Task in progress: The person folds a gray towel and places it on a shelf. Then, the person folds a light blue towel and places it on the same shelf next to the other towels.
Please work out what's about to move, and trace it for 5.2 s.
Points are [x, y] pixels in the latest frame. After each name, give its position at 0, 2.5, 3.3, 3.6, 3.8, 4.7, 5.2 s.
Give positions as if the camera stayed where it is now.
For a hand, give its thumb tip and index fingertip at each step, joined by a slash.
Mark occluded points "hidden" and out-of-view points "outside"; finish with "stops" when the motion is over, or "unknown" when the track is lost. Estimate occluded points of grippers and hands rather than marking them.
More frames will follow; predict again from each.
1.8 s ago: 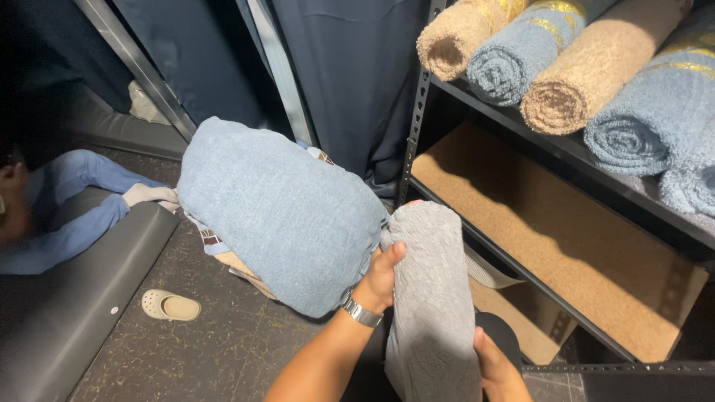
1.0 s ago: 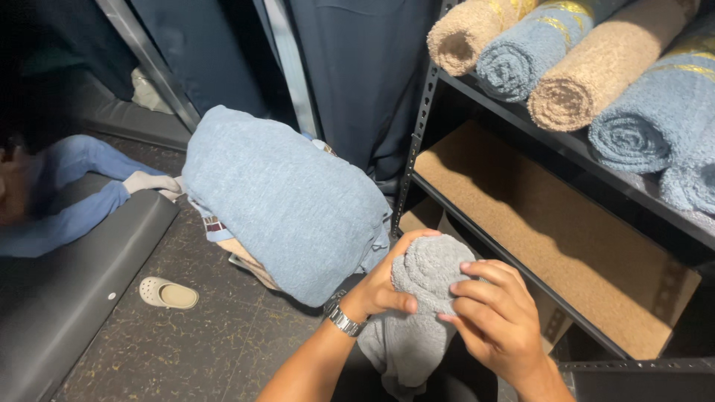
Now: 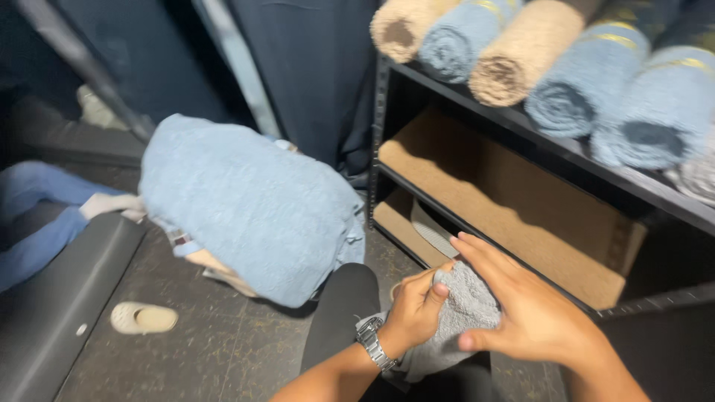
large rolled gray towel: [456, 318] outside outside outside outside outside outside
small rolled gray towel: [699, 168] [699, 168] outside outside outside outside outside
left hand: [446, 296]/[460, 269] [467, 327]/[473, 303] [696, 183]/outside outside [713, 224]/outside [704, 212]/outside [688, 205]/outside
right hand: [457, 356]/[462, 251] outside outside outside outside outside outside

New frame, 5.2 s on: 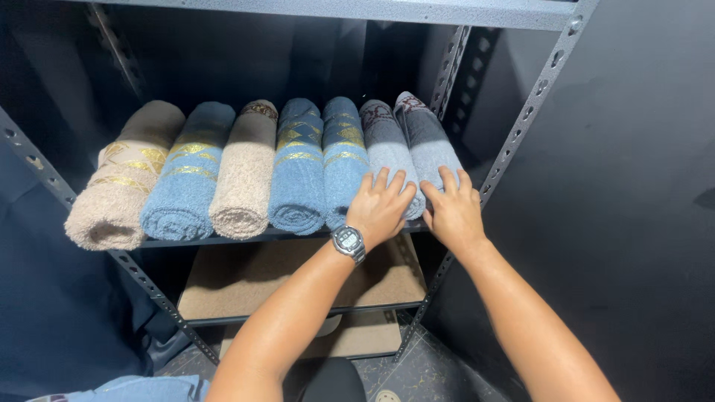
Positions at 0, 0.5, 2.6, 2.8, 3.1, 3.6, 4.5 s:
left hand: [403, 225]/[412, 191] [406, 229]/[412, 191] outside outside outside outside outside
right hand: [428, 218]/[425, 191] [433, 226]/[436, 179] unknown

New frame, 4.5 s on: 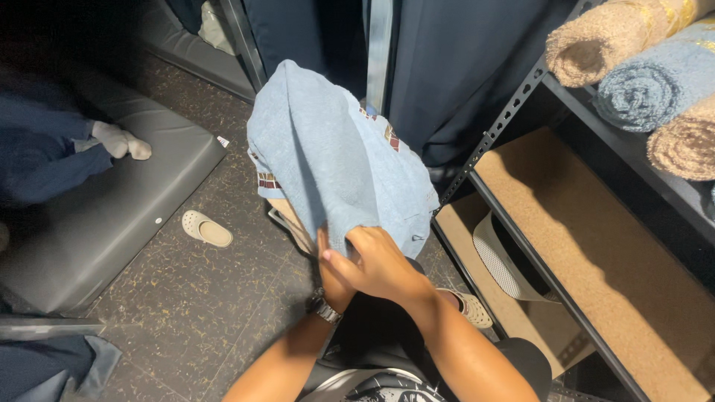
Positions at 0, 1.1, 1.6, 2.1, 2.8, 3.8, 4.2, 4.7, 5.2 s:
light blue towel with gold pattern: [318, 162] [288, 233] [242, 301] [252, 288] outside [467, 317] [461, 313] [475, 320] [505, 318]
left hand: [348, 243]/[330, 227] [152, 308]/[190, 260] [156, 326]/[101, 343] [156, 311]/[147, 271] outside [461, 334]/[470, 325] [454, 340]/[456, 335] [434, 324]/[452, 308] [393, 233]/[389, 221]
right hand: [328, 262]/[355, 264] [427, 215]/[451, 196] [375, 389]/[366, 338] [382, 367]/[384, 355] outside [465, 329]/[493, 312] [453, 336]/[462, 321] [504, 318]/[501, 313] outside

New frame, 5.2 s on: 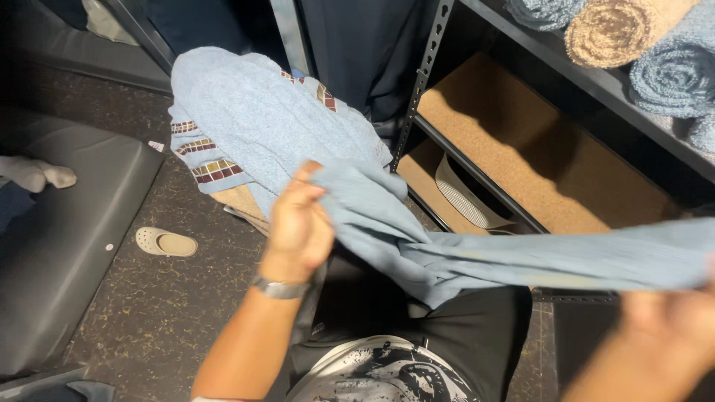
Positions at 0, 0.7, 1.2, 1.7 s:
light blue towel with gold pattern: [447, 255] [365, 269] [369, 276] [399, 283]
left hand: [327, 198]/[320, 186] [397, 350]/[382, 350] [314, 293]/[328, 286] [421, 246]/[430, 237]
right hand: [714, 252]/[702, 251] [461, 270]/[458, 269] [481, 265]/[482, 266] [458, 235]/[456, 225]

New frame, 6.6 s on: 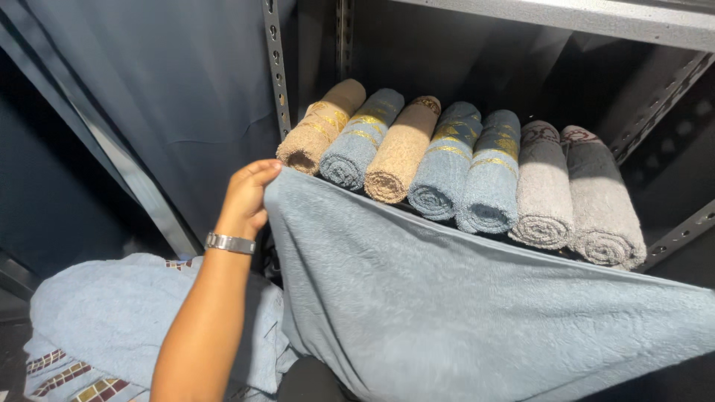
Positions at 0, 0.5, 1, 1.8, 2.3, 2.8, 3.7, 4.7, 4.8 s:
light blue towel with gold pattern: [458, 313] [417, 316] [464, 316] [403, 318] [383, 297] [374, 271] [422, 305] [351, 309] [347, 327]
left hand: [280, 171]/[279, 166] [179, 171]/[188, 164] [307, 167]/[306, 164] [437, 249]/[433, 225] [391, 201]/[391, 192] [341, 164]/[342, 158] [350, 193]/[353, 180] [368, 209]/[367, 188] [381, 231]/[387, 199]

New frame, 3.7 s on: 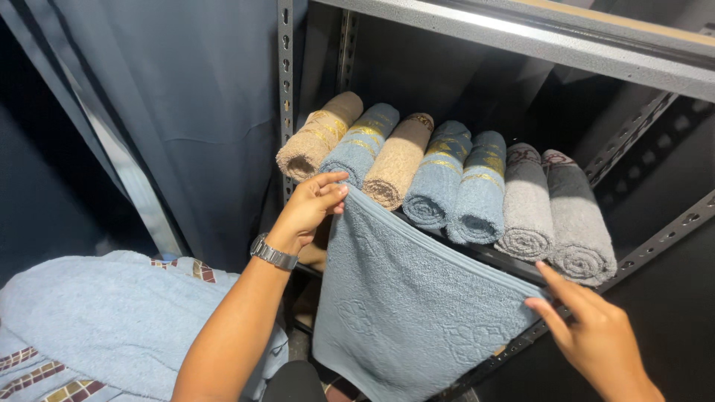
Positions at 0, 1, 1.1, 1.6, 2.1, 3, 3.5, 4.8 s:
light blue towel with gold pattern: [413, 307] [346, 308] [345, 322] [392, 332] [414, 336] [454, 319] [436, 309] [424, 295]
left hand: [349, 197]/[352, 185] [366, 213]/[366, 193] [380, 234]/[386, 204] [432, 255]/[424, 217] [433, 301]/[436, 287] [356, 340]/[366, 343] [349, 272]/[338, 270] [352, 229]/[356, 224]
right hand: [531, 313]/[540, 273] [346, 371]/[328, 380] [409, 322]/[396, 314] [452, 279]/[435, 250] [490, 269]/[490, 261] [542, 245]/[552, 237] [541, 249]/[548, 240] [529, 269]/[529, 261]

